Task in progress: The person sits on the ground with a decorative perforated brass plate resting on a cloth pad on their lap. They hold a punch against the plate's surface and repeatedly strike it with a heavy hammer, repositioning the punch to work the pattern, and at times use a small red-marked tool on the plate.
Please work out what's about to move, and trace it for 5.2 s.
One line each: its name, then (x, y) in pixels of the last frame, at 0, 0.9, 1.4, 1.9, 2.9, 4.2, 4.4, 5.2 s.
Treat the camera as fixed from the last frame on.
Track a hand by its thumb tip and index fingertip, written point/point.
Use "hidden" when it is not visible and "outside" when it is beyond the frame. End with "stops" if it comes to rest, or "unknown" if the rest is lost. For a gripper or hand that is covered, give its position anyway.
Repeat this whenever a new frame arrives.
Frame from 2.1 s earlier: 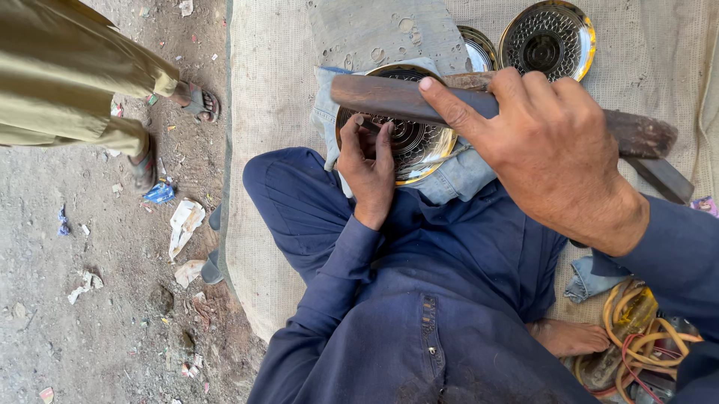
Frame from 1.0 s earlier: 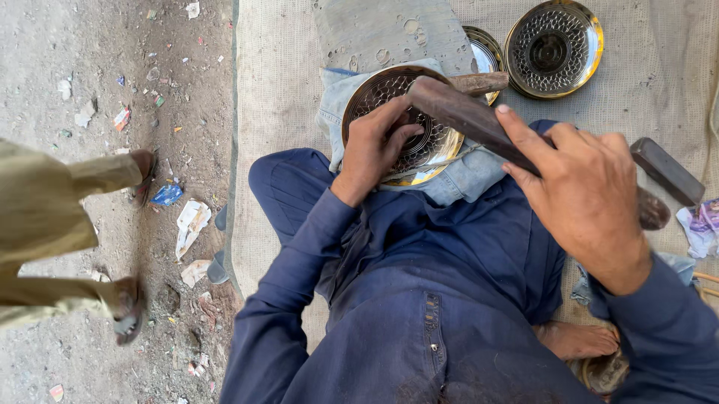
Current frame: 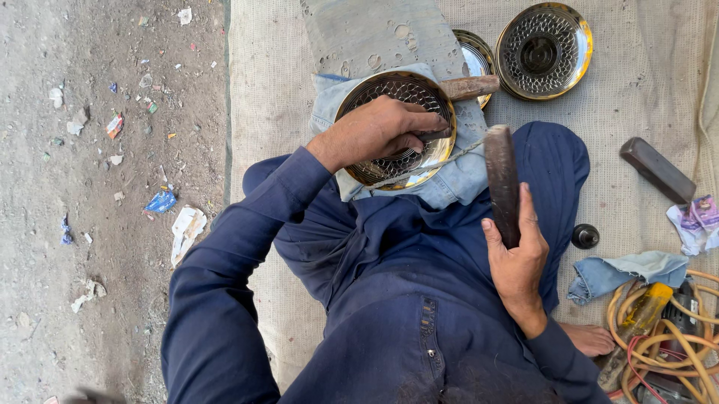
long dark wooden hammer bar: (508, 213) (517, 163) (497, 130) (482, 134) (497, 139) (508, 212) (498, 224) (518, 212)
small metal punch with red tip: (433, 132) (411, 118) (372, 124) (360, 143) (363, 146) (430, 137) (435, 152) (432, 143)
left hand: (422, 149)/(448, 123) (411, 138)/(420, 105) (391, 129)/(373, 105) (378, 135)/(363, 124) (381, 140)/(359, 128) (426, 157)/(445, 126) (424, 166)/(454, 145) (424, 159)/(451, 133)
right hand: (484, 220)/(527, 185) (482, 178)/(502, 120) (471, 152)/(449, 92) (455, 152)/(411, 102) (469, 149)/(410, 108) (491, 222)/(527, 179) (483, 232)/(519, 196) (482, 219)/(529, 183)

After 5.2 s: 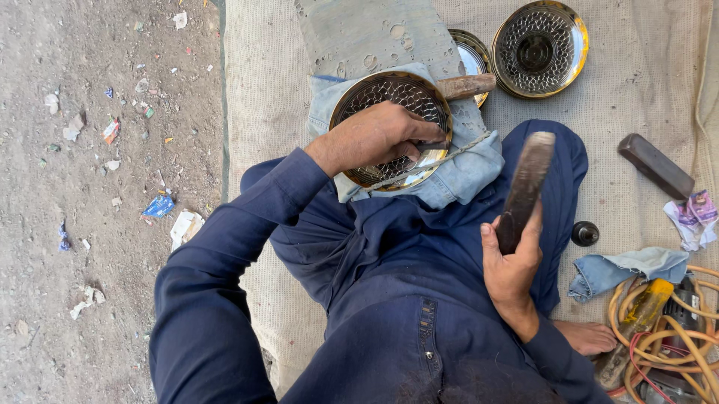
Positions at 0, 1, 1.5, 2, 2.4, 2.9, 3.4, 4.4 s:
long dark wooden hammer bar: (517, 213) (485, 126) (472, 136) (484, 158) (502, 194) (491, 184) (481, 125) (439, 141)
small metal punch with red tip: (429, 145) (374, 126) (353, 150) (345, 135) (414, 129) (413, 128) (377, 119) (351, 171)
left hand: (421, 161)/(448, 135) (386, 139)/(376, 112) (369, 143)/(354, 139) (364, 134)/(342, 119) (410, 144)/(430, 114) (408, 147)/(426, 117) (384, 135)/(379, 105) (363, 146)/(345, 138)
right hand: (481, 221)/(528, 184) (465, 149)/(449, 89) (460, 146)/(399, 114) (473, 184)/(476, 117) (482, 210)/(516, 170) (483, 200)/(514, 155) (482, 151)/(468, 97) (425, 150)/(364, 131)

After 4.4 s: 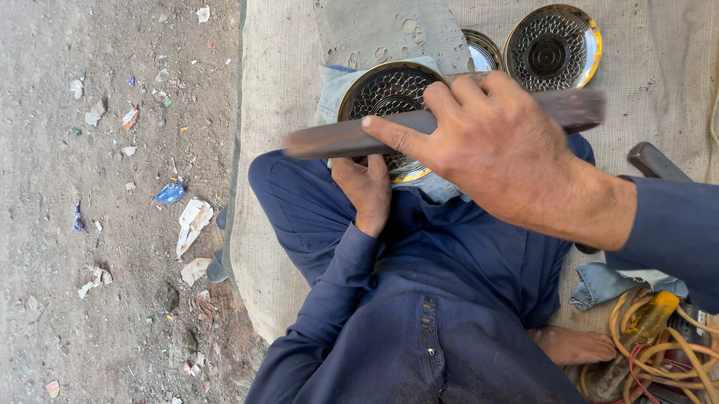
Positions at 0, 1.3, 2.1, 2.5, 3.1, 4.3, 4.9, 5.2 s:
long dark wooden hammer bar: (447, 126) (522, 133) (516, 192) (534, 157) (503, 95) (521, 180) (511, 214) (534, 181)
small metal punch with red tip: (359, 160) (353, 143) (455, 116) (437, 101) (392, 107) (450, 110) (455, 120) (392, 48)
left hand: (373, 137)/(355, 128) (370, 130)/(358, 115) (440, 128)/(473, 108) (437, 119)/(449, 85) (411, 111)/(395, 84) (443, 126)/(464, 94) (441, 133)/(471, 117) (402, 63)/(399, 36)
right hand: (433, 134)/(374, 113) (496, 138)/(451, 94) (495, 205)/(535, 168) (516, 175)/(550, 122) (498, 131)/(476, 71) (503, 199)/(544, 149) (489, 231)/(541, 200) (496, 206)/(523, 183)

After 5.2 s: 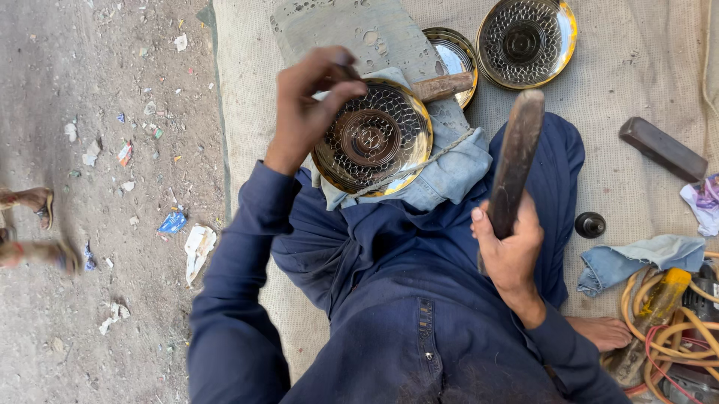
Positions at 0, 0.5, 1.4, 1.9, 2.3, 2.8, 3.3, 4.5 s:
long dark wooden hammer bar: (509, 180) (429, 118) (506, 158) (499, 121) (492, 118) (485, 111) (500, 158) (497, 143)
small metal punch with red tip: (349, 73) (296, 116) (405, 111) (373, 111) (355, 125) (378, 106) (402, 108) (397, 112)
left hand: (362, 85)/(354, 61) (311, 113)/(288, 102) (407, 128)/(419, 88) (392, 118)/(380, 88) (377, 118)/(361, 107) (393, 120)/(378, 90) (408, 125)/(412, 87) (400, 131)/(403, 95)
right hand: (476, 208)/(499, 182) (411, 147)/(428, 116) (494, 180)/(514, 133) (478, 139)/(453, 87) (465, 120)/(409, 92) (473, 135)/(468, 68) (488, 177)/(507, 115) (481, 174)/(491, 118)

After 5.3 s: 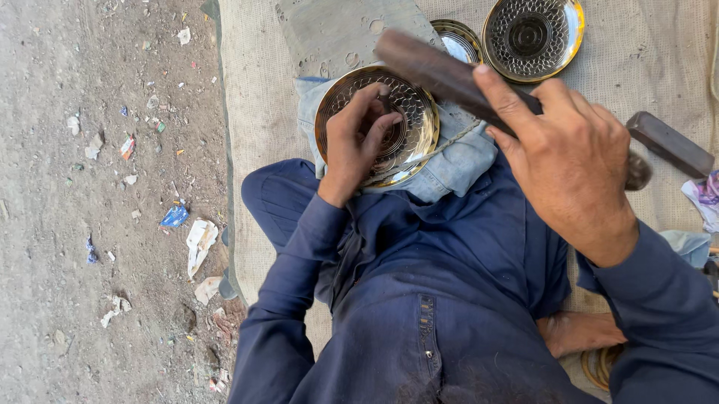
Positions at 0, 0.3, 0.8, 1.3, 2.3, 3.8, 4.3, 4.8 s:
long dark wooden hammer bar: (513, 109) (508, 129) (523, 161) (496, 182) (512, 150) (470, 133) (435, 168) (430, 147)
small metal punch with red tip: (380, 103) (396, 100) (414, 110) (423, 115) (398, 109) (279, 123) (289, 31) (272, 83)
left hand: (397, 117)/(384, 88) (405, 118)/(397, 83) (414, 128)/(422, 95) (416, 133)/(435, 98) (405, 130)/(411, 97) (285, 119)/(258, 105) (300, 37)/(271, 4) (279, 81)/(255, 61)
right hand: (494, 140)/(481, 75) (493, 160)/(504, 93) (498, 180)/(549, 133) (476, 197)/(522, 143) (482, 183)/(516, 122) (450, 163)/(472, 115) (424, 186)/(445, 134) (418, 170)/(434, 118)

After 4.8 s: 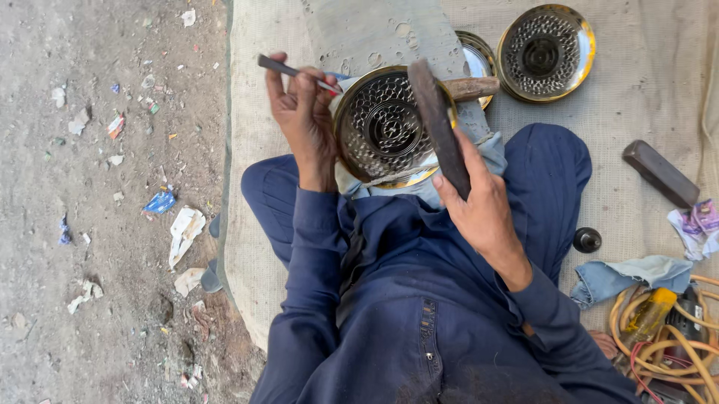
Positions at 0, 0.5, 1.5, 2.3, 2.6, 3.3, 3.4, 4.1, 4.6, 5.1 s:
long dark wooden hammer bar: (449, 155) (516, 146) (520, 118) (528, 176) (526, 186) (533, 133) (513, 118) (538, 143) (548, 140) (522, 192)
small metal punch with red tip: (300, 75) (391, 116) (400, 110) (439, 120) (440, 124) (400, 114) (395, 115) (380, 131) (401, 121) (437, 127)
left hand: (308, 74)/(285, 51) (408, 126)/(387, 106) (414, 124)/(398, 99) (435, 140)/(454, 104) (431, 140)/(453, 107) (415, 126)/(403, 101) (410, 126)/(396, 98) (399, 129)/(377, 115) (415, 132)/(406, 110) (431, 145)/(448, 112)
right hand: (436, 176)/(457, 127) (490, 162)/(524, 99) (504, 151)/(476, 93) (507, 197)/(531, 146) (509, 198)/(536, 149) (501, 150)/(490, 87) (492, 141)/(479, 77) (489, 138)/(446, 93) (508, 160)/(500, 100) (501, 205)/(533, 156)

